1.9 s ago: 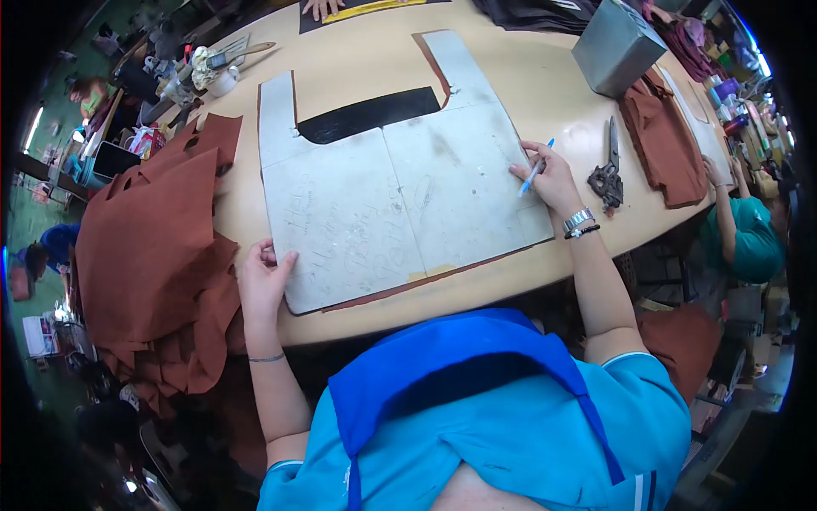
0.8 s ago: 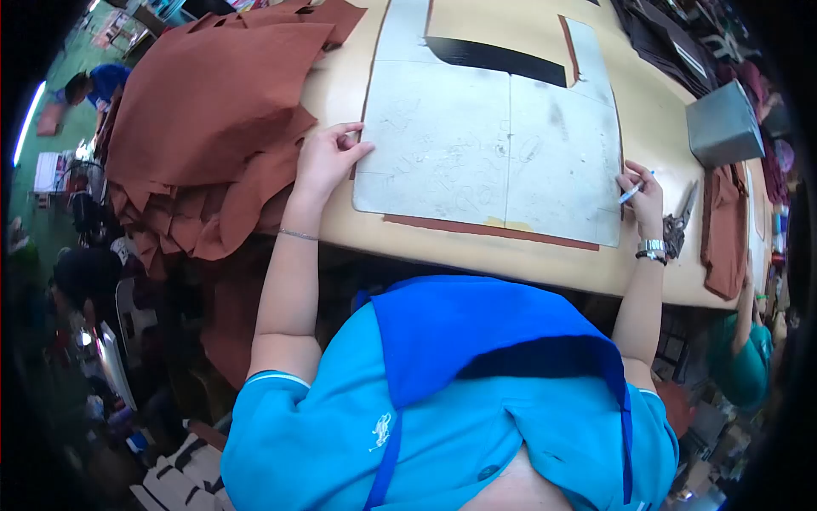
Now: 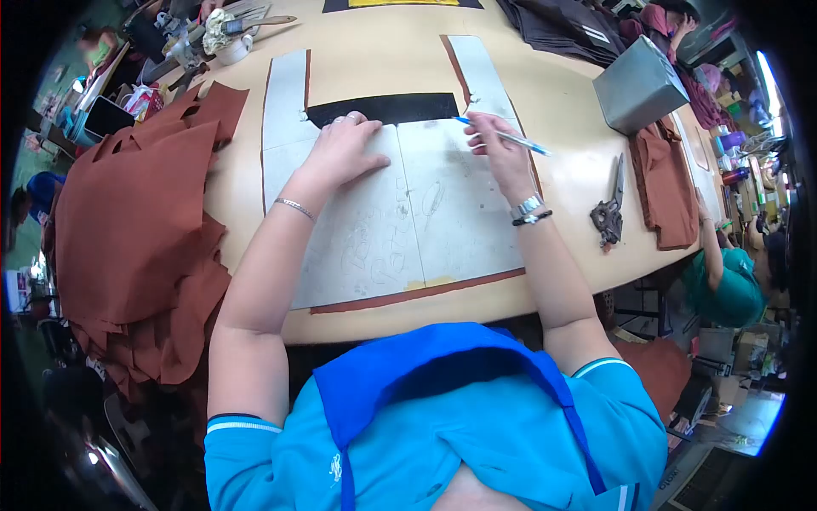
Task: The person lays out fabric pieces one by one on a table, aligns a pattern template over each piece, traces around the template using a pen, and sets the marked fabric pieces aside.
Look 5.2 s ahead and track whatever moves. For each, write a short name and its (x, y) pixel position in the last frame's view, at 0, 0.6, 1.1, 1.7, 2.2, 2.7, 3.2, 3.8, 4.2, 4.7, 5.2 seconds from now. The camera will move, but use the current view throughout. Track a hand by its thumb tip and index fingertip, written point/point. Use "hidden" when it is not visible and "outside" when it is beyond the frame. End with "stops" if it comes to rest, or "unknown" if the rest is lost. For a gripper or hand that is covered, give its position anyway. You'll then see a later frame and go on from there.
pale gray pattern template: (408, 198) (408, 198) (408, 198) (408, 198) (408, 198) (408, 198) (408, 198) (416, 213) (519, 152) (573, 117) (579, 152)
blue ballpoint pen: (503, 135) (436, 123) (433, 111) (337, 104) (434, 84) (512, 102) (532, 107) (574, 188) (672, 225) (618, 183) (484, 181)
brown fabric piece: (421, 293) (421, 293) (421, 293) (421, 293) (421, 293) (421, 293) (421, 293) (421, 293) (421, 293) (339, 253) (163, 480)
left hand: (383, 159)/(376, 129) (381, 166)/(375, 130) (359, 182)/(329, 145) stops
right hand: (481, 120)/(469, 116) (407, 127)/(412, 128) (405, 111)/(405, 107) (316, 118)/(317, 117) (405, 88)/(405, 89) (485, 102)/(486, 103) (507, 94)/(501, 95) (546, 173)/(546, 162) (652, 183)/(651, 172) (610, 165)/(619, 147) (459, 176)/(458, 157)

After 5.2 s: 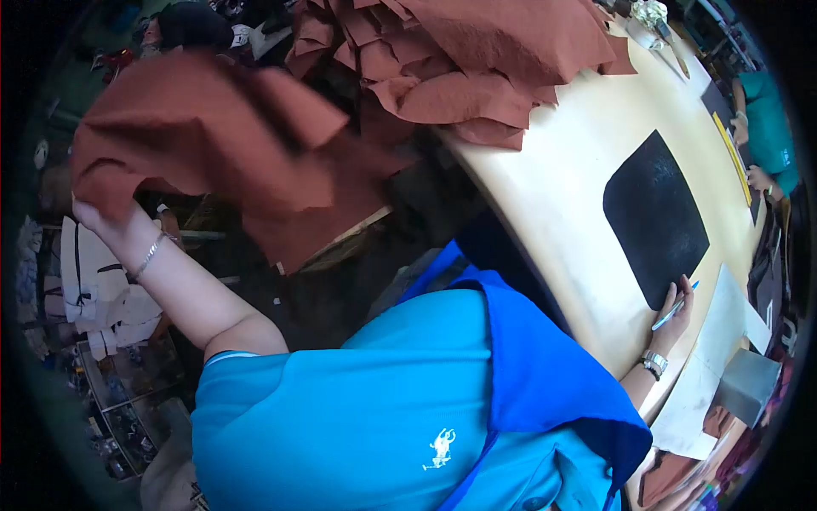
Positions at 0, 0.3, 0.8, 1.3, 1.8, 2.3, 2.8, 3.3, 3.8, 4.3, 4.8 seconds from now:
pale gray pattern template: (715, 351) (715, 351) (715, 351) (715, 351) (715, 351) (715, 351) (715, 351) (715, 351) (704, 377) (730, 398) (768, 352)
blue ballpoint pen: (675, 307) (674, 308) (674, 308) (675, 306) (687, 302) (701, 361) (765, 305) (751, 359) (665, 454) hidden hidden
brown fabric piece: (211, 134) (211, 114) (275, 160) (406, 174) (406, 174) (406, 174) (406, 174) (406, 174) (406, 174) (406, 174) hidden
brown fabric piece: (498, 32) (498, 32) (498, 32) (498, 32) (612, 4) (665, 240) (681, 235) (747, 220) (628, 266) (567, 317) (567, 317)
left hand: (84, 159)/(96, 132) (156, 58)/(167, 50) (197, 169)/(198, 170) (415, 32)/(432, 7) outside (591, 196)/(603, 190) (681, 83)/(684, 97) (703, 131)/(726, 140) (546, 225)/(573, 233) (550, 264)/(567, 243) (690, 211)/(684, 208)
right hand: (672, 286)/(682, 277) (673, 287)/(683, 278) (673, 287)/(682, 278) (676, 292)/(686, 283) (706, 287)/(703, 266) (697, 347)/(713, 326) (766, 287)/(767, 280) (756, 345)/(766, 329) (677, 436)/(676, 450) unknown

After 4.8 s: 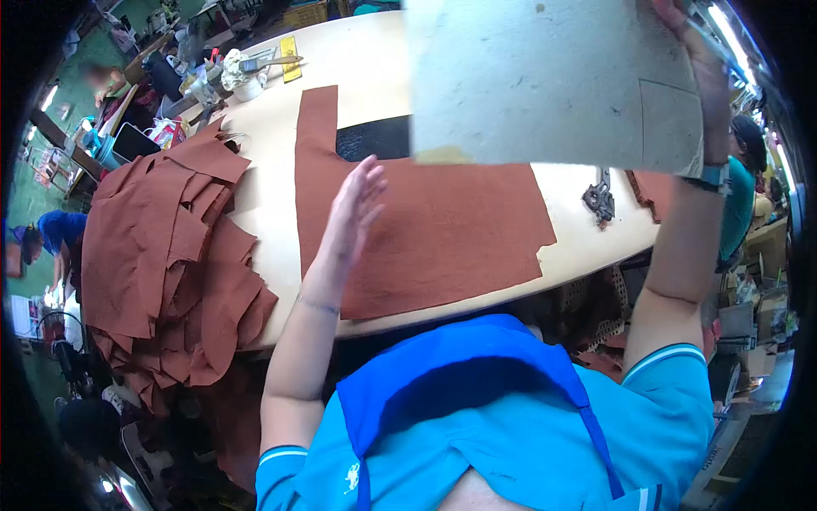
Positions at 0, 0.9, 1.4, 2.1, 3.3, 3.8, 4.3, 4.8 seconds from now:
pale gray pattern template: (555, 83) (426, 221) stops
blue ballpoint pen: (717, 49) (551, 211) (550, 209) (550, 204) (576, 184) (460, 147) (448, 152) (386, 125)
left hand: (362, 173)/(371, 163) (319, 249)/(304, 236) (321, 248)/(299, 229) (313, 249)/(299, 229) (361, 198)/(349, 174) (405, 187)/(401, 159) (398, 195)/(382, 170) (389, 199)/(359, 172)
right hand: (671, 9)/outside (528, 211)/(539, 191) (528, 211)/(539, 192) (537, 207)/(539, 195) (558, 156)/(539, 161) (437, 154)/(436, 150) (425, 155)/(428, 155) (362, 135)/(362, 136)

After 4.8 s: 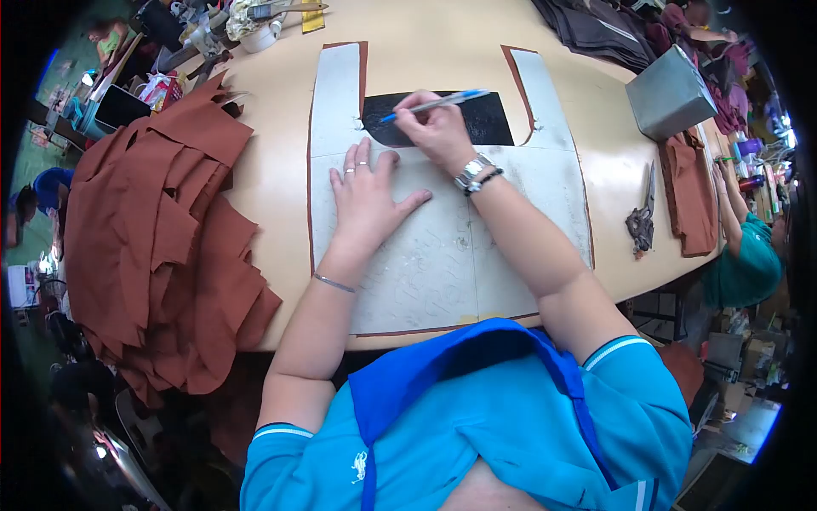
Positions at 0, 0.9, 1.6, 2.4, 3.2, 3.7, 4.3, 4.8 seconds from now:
pale gray pattern template: (457, 230) (457, 230) (457, 230) (466, 240) (435, 241) (470, 237) (470, 233) (668, 160)
blue ballpoint pen: (431, 105) (427, 102) (574, 131) (499, 97) (402, 107) (569, 192) (626, 228) (724, 272)
left hand: (424, 196)/(390, 158) (424, 195)/(391, 156) (421, 193)/(391, 158) (416, 194)/(379, 157) (414, 192)/(371, 151) (384, 182)/(348, 143) (358, 231)/(316, 192) (348, 224)/(305, 201)
right hand: (399, 113)/(399, 113) (395, 109)/(398, 109) (547, 126)/(548, 128) (464, 94)/(461, 93) (370, 121)/(376, 119) (554, 164)/(550, 165) (603, 212)/(599, 200) (731, 243)/(733, 241)

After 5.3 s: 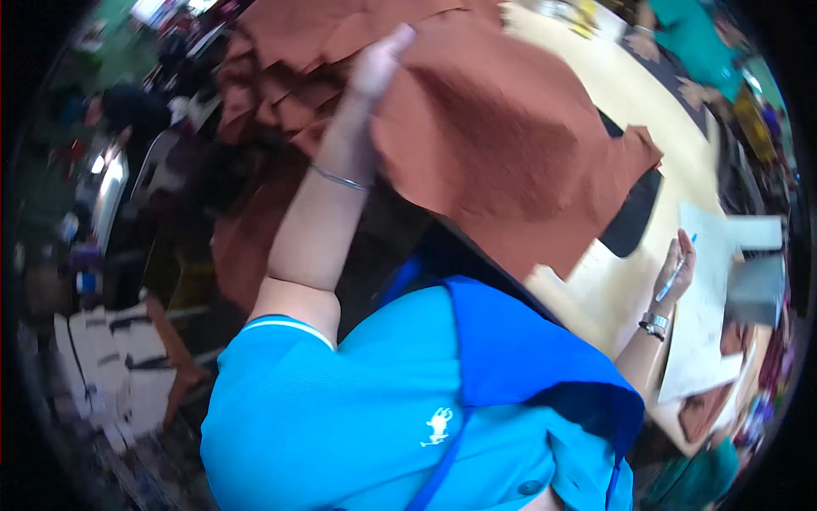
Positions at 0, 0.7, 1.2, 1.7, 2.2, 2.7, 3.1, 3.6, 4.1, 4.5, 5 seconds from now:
blue ballpoint pen: (675, 270) (653, 259) (649, 261) (646, 263) (643, 271) (605, 253) (598, 236) (732, 306) (767, 350) hidden (661, 266)
brown fabric piece: (504, 141) (161, 211) (210, 215) (322, 199) stops
brown fabric piece: hidden hidden hidden outside outside (517, 162) (554, 162) (631, 237) (671, 224) (719, 77) (618, 154)
left hand: (386, 50)/(404, 39) (97, 150)/(108, 138) (134, 239)/(146, 230) (280, 81)/(265, 56) outside (570, 228)/(577, 212) (569, 225)/(570, 209) (588, 193)/(578, 184) (558, 59)/(551, 46) unknown
right hand: (675, 242)/(681, 234) (649, 233)/(653, 224) unknown

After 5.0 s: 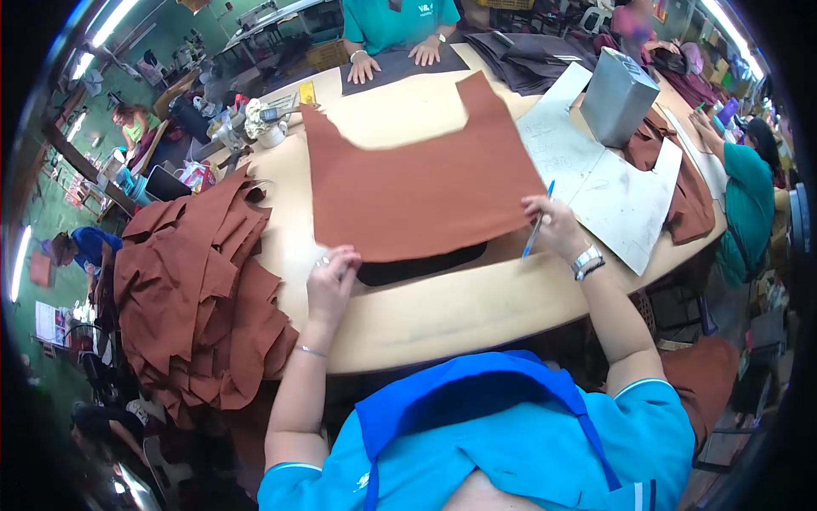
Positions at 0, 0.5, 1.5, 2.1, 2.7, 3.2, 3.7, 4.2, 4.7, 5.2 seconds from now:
pale gray pattern template: (594, 172) (593, 174) (547, 131) (459, 195) (426, 250) stops
blue ballpoint pen: (537, 220) (658, 243) (709, 54) (617, 148) (552, 237) (549, 234) (553, 236) (556, 236) (565, 202) (456, 170)
brown fabric piece: (415, 192) (424, 252) (446, 324) stops
left hand: (353, 266)/(354, 260) (363, 334)/(363, 328) (357, 231)/(366, 217) (386, 212)/(414, 204) (328, 276)/(310, 258) (330, 271)/(311, 255) (326, 272)/(312, 255) (330, 273)/(313, 256) (369, 233)/(358, 209) (406, 218)/(401, 193)
right hand: (535, 220)/(528, 211) (646, 238)/(663, 229) (672, 24)/(641, 6) (571, 119)/(545, 93) (533, 241)/(541, 218) (529, 240)/(540, 219) (542, 234)/(544, 220) (543, 235)/(545, 219) (553, 187)/(534, 191) (430, 177)/(431, 175)

